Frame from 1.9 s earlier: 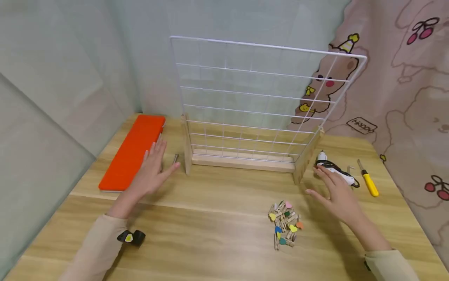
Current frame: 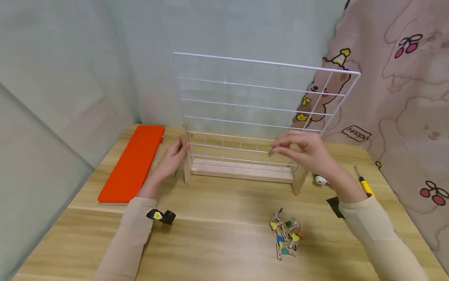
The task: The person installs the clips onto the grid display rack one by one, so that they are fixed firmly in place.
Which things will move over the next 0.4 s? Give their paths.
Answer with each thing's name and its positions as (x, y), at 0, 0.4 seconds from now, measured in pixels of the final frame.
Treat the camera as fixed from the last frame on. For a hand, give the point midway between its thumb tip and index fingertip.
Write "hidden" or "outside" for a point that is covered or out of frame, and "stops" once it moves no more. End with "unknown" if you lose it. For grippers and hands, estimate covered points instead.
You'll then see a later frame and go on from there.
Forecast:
pink heart clip: (273, 151) (212, 75)
right hand: (267, 150) (205, 70)

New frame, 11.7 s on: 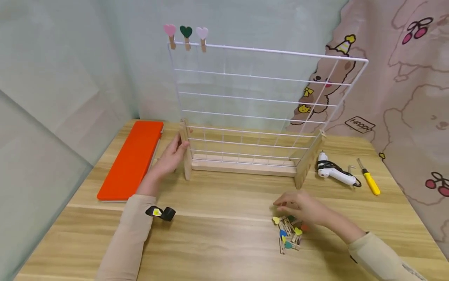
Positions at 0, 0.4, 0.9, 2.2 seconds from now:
yellow heart clip: (276, 220) (275, 219) (274, 217) (222, 40)
right hand: (268, 208) (266, 219) (264, 220) (212, 36)

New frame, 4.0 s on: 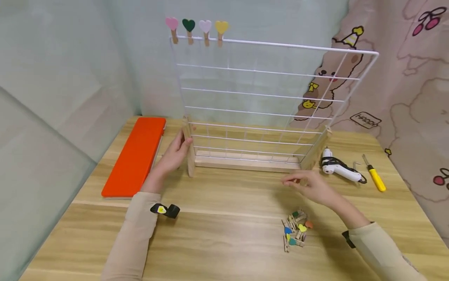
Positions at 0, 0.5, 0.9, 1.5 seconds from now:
dark green heart clip: (296, 214) (296, 214) (292, 212) (290, 194)
right hand: (277, 183) (289, 212) (284, 214) (278, 196)

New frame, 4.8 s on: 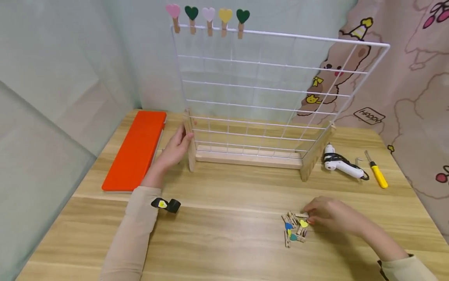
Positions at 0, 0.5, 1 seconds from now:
orange heart clip: (312, 221) (313, 220) (305, 198)
right hand: (299, 216) (305, 222) (295, 197)

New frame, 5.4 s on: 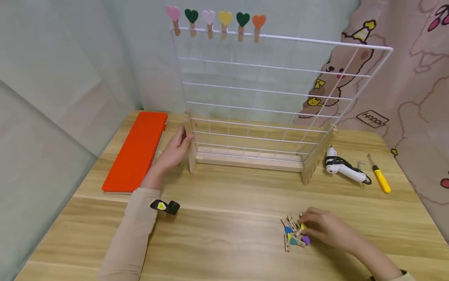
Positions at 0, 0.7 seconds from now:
lemon yellow heart clip: (303, 227) (293, 159)
right hand: (293, 230) (290, 163)

